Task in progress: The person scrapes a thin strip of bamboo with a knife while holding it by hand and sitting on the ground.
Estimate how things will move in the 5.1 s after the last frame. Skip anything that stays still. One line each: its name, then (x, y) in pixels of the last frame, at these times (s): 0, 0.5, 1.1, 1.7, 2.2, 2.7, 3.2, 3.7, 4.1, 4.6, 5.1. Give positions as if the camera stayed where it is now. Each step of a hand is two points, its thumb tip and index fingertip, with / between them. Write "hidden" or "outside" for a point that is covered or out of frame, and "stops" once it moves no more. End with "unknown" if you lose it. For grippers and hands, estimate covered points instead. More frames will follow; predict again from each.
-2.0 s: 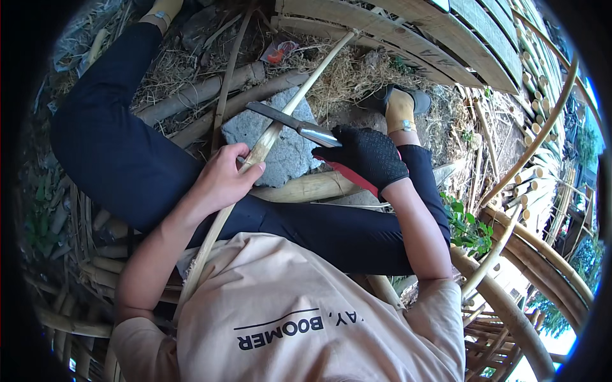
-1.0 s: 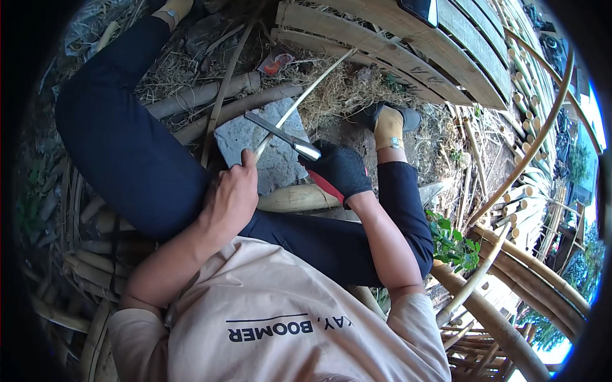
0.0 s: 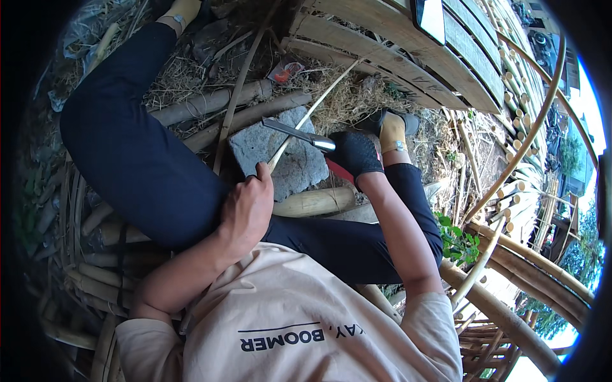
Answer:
knife with metal handle: (306, 137) (312, 130) (317, 119) (343, 105) (332, 108) (327, 111) (329, 125) (352, 104) (349, 98) (363, 94) (367, 90)
thin pale bamboo strip: (283, 148) (285, 149) (283, 150) (284, 150) (288, 147) (290, 154) stops
left hand: (259, 184)/(258, 175) (264, 186)/(261, 174) (266, 184)/(261, 173) (264, 190)/(259, 177) (259, 205)/(251, 188) (260, 207)/(255, 194) (263, 207)/(257, 189) (260, 209)/(254, 194) (261, 208)/(255, 191) (262, 207)/(257, 197) (259, 207)/(255, 193)
right hand: (329, 152)/(330, 149) (331, 147)/(335, 145) (341, 134)/(346, 132) (362, 128)/(365, 126) (354, 129)/(357, 126) (342, 134)/(347, 129) (344, 143)/(349, 139) (371, 125)/(374, 122) (366, 122)/(367, 121) (373, 116)/(375, 115) (382, 111)/(383, 109)

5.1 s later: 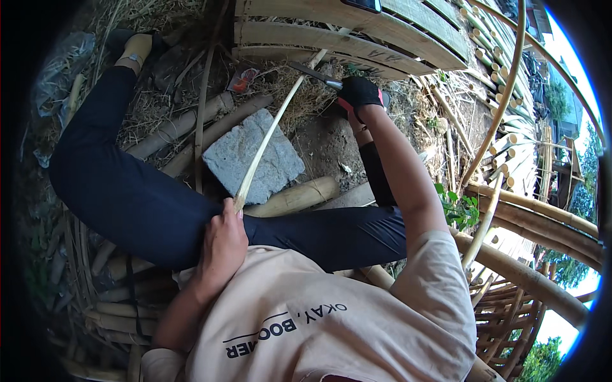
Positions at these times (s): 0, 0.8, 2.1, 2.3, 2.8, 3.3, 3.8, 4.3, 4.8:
knife with metal handle: (321, 77) (307, 92) (263, 148) (266, 143) (273, 144) (271, 142) (276, 152) (274, 141) (291, 127)
thin pale bamboo strip: (256, 159) (254, 147) (250, 161) (254, 155) (248, 177) (246, 177) (272, 166) (276, 168) (290, 162)
left hand: (237, 216)/(231, 203) (231, 208)/(227, 193) (241, 186)/(225, 189) (242, 183)/(229, 185) (101, 239)/(96, 231) (158, 217)/(151, 200) (196, 96)/(194, 79) (237, 21)/(237, 9) (227, 71)/(225, 56)
right hand: (341, 94)/(343, 92) (339, 107)/(339, 101) (292, 170)/(300, 162) (290, 167)/(298, 158) (311, 148)/(314, 145) (309, 139)/(314, 136) (315, 136)/(320, 138) (316, 141)/(316, 141) (328, 140)/(325, 141)

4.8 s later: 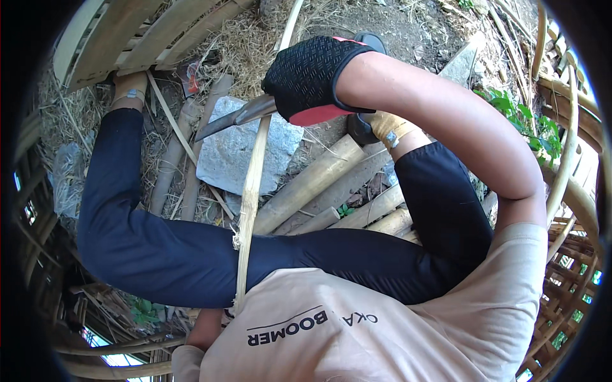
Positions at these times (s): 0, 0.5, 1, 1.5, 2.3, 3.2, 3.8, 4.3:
knife with metal handle: (236, 117) (227, 120) (230, 112) (229, 116) (245, 113) (223, 124) (219, 139) (224, 141)
thin pale bamboo strip: (257, 158) (252, 156) (254, 154) (251, 164) (263, 158) (210, 180) (215, 175) (213, 173)
left hand: (144, 116)/(134, 105) (165, 185)/(152, 174) (177, 201)/(164, 190) (162, 235)/(148, 228) (265, 216)/(267, 202) (224, 238)/(225, 224) (227, 221)/(226, 217) (225, 223)/(222, 213)
right hand: (291, 103)/(297, 99) (285, 104)/(287, 100) (288, 99)/(287, 94) (287, 101)/(286, 94) (293, 102)/(298, 94) (279, 132)/(286, 105) (260, 153)/(270, 126) (261, 131)/(270, 113)

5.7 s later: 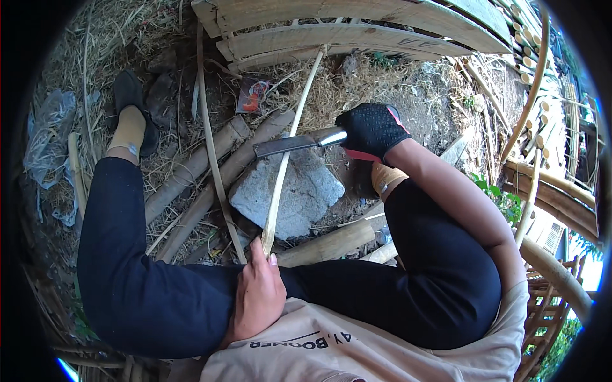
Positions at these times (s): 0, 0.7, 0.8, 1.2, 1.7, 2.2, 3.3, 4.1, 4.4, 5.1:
knife with metal handle: (306, 141) (305, 134) (300, 153) (318, 115) (312, 135) (316, 121) (326, 110) (334, 110) (348, 82) (338, 95)
thin pale bamboo strip: (279, 186) (288, 180) (289, 182) (286, 177) (290, 177) (291, 174) (298, 169) (302, 166) stops
left hand: (273, 259)/(260, 238) (278, 262)/(262, 237) (279, 262)/(264, 237) (276, 260)/(265, 236) (277, 261)/(264, 237) (278, 259)/(266, 236) (284, 260)/(270, 236) (285, 252)/(276, 232) (286, 252)/(276, 232) (286, 257)/(276, 234)
right hand: (350, 140)/(348, 135) (346, 140)/(345, 135) (342, 154)/(342, 146) (358, 132)/(357, 127) (357, 131)/(355, 125) (358, 124)/(357, 119) (367, 126)/(366, 123) (368, 121)/(367, 116) (379, 109)/(376, 105) (368, 115)/(369, 111)

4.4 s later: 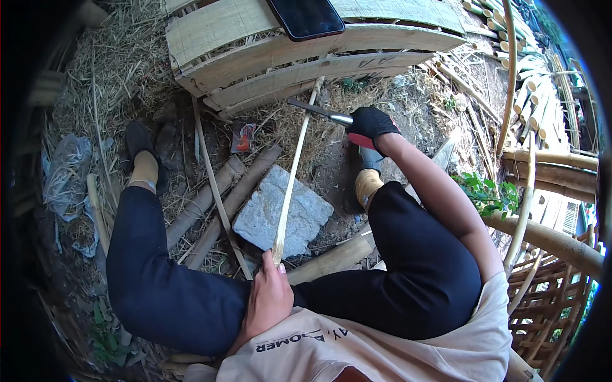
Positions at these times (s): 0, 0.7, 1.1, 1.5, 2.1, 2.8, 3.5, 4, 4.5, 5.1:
knife with metal handle: (326, 113) (317, 126) (322, 123) (343, 100) (296, 205) (305, 175) (307, 180) (302, 188) (316, 161) (310, 180)
thin pale bamboo strip: (289, 191) (292, 193) (291, 196) (298, 192) (289, 197) (291, 199) stops
right hand: (356, 132)/(355, 129) (346, 140)/(348, 136) (347, 138)/(350, 133) (363, 115)/(364, 114) (328, 207)/(333, 195) (340, 181)/(340, 171) (343, 173)/(344, 167) (334, 195)/(337, 181) (348, 170)/(350, 164) (346, 182)/(344, 174)

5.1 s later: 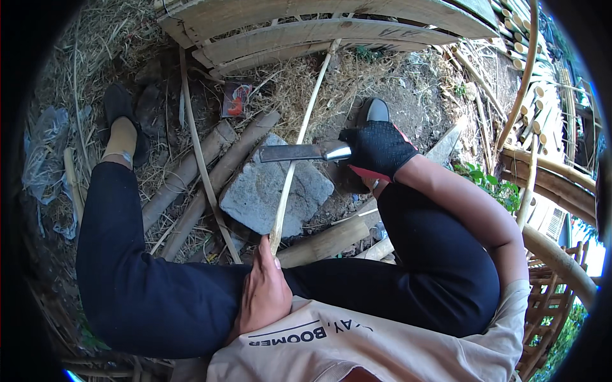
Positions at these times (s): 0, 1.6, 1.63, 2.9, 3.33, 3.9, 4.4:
knife with metal handle: (312, 152) (327, 109) (333, 97) (342, 84) (320, 113) (346, 83) (331, 95)
thin pale bamboo strip: (289, 178) (293, 177) (295, 177) (297, 168) (293, 169) (294, 166) (287, 169)
right hand: (353, 158)/(351, 149) (361, 120)/(362, 112) (365, 113)/(365, 106) (370, 92)/(368, 87) (357, 121)/(357, 114) (374, 98)/(374, 94) (366, 99)/(363, 93)

